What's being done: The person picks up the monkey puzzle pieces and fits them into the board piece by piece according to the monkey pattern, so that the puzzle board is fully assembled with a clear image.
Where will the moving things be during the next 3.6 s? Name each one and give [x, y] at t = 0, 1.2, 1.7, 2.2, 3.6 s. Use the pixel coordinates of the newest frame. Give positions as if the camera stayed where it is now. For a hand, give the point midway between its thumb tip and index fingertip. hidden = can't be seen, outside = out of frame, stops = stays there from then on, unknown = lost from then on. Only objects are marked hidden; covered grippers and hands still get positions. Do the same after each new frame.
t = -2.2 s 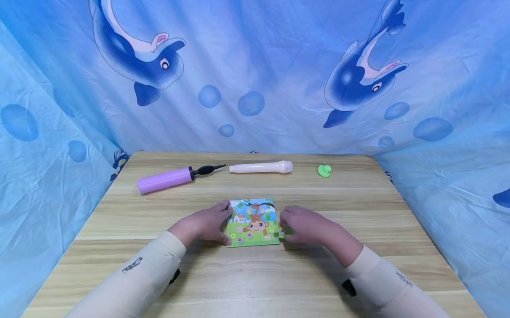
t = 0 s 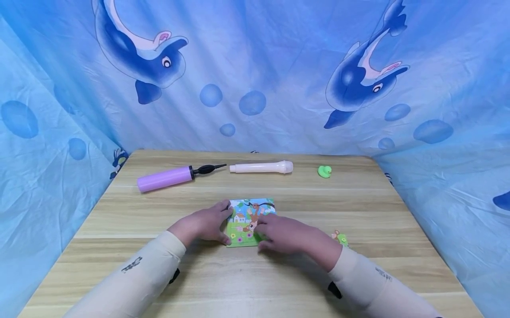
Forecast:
green puzzle piece with monkey ear: [340, 238] [336, 235] [322, 233] [306, 232] hidden
right hand: [254, 243] [332, 243] [318, 243] [300, 241] [258, 237]

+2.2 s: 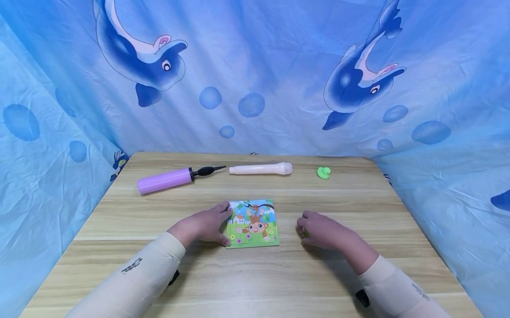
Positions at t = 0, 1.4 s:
right hand: [299, 241] [256, 238]

